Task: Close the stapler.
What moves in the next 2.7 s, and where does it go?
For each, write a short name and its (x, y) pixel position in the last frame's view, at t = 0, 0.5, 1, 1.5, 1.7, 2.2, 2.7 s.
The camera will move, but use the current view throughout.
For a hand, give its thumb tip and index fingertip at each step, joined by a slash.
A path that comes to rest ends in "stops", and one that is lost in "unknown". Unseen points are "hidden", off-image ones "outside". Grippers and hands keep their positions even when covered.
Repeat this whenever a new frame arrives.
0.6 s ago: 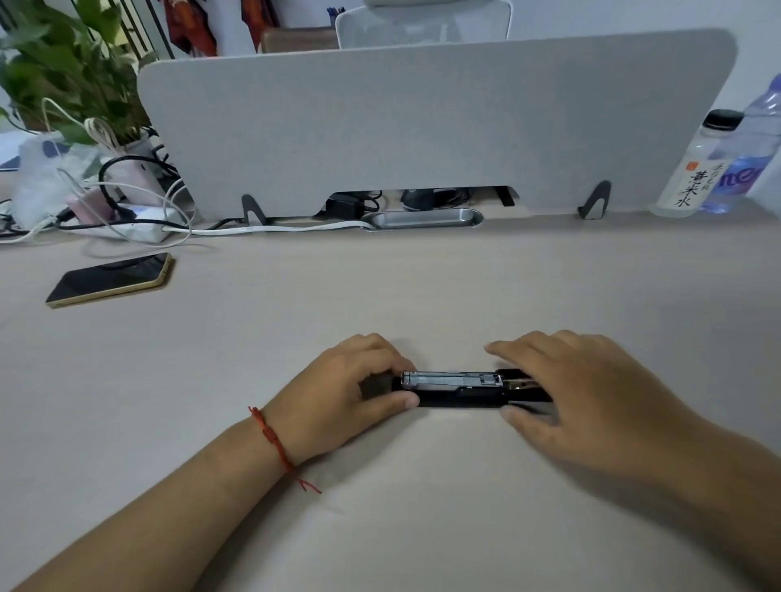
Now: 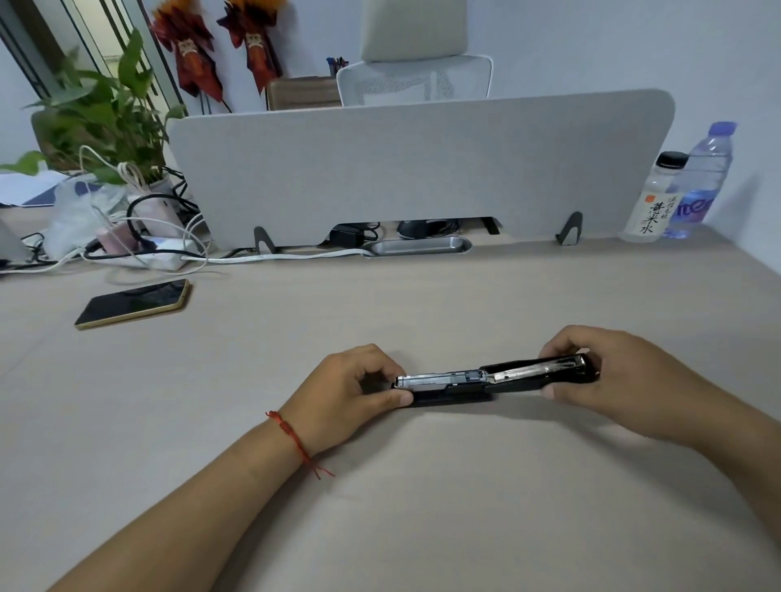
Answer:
black stapler: (470, 383) (448, 383) (442, 391) (425, 361) (426, 356) stops
left hand: (405, 396)/(399, 386) (413, 398)/(399, 391) (413, 414)/(407, 369) (391, 379)/(387, 342) (392, 372)/(390, 340) (390, 366)/(388, 337) (387, 364)/(384, 332)
right hand: (546, 394)/(541, 365) (439, 384)/(428, 352) (433, 396)/(426, 382) (446, 388)/(430, 342) (449, 371)/(430, 336) (459, 361)/(431, 326) (451, 361)/(431, 322)

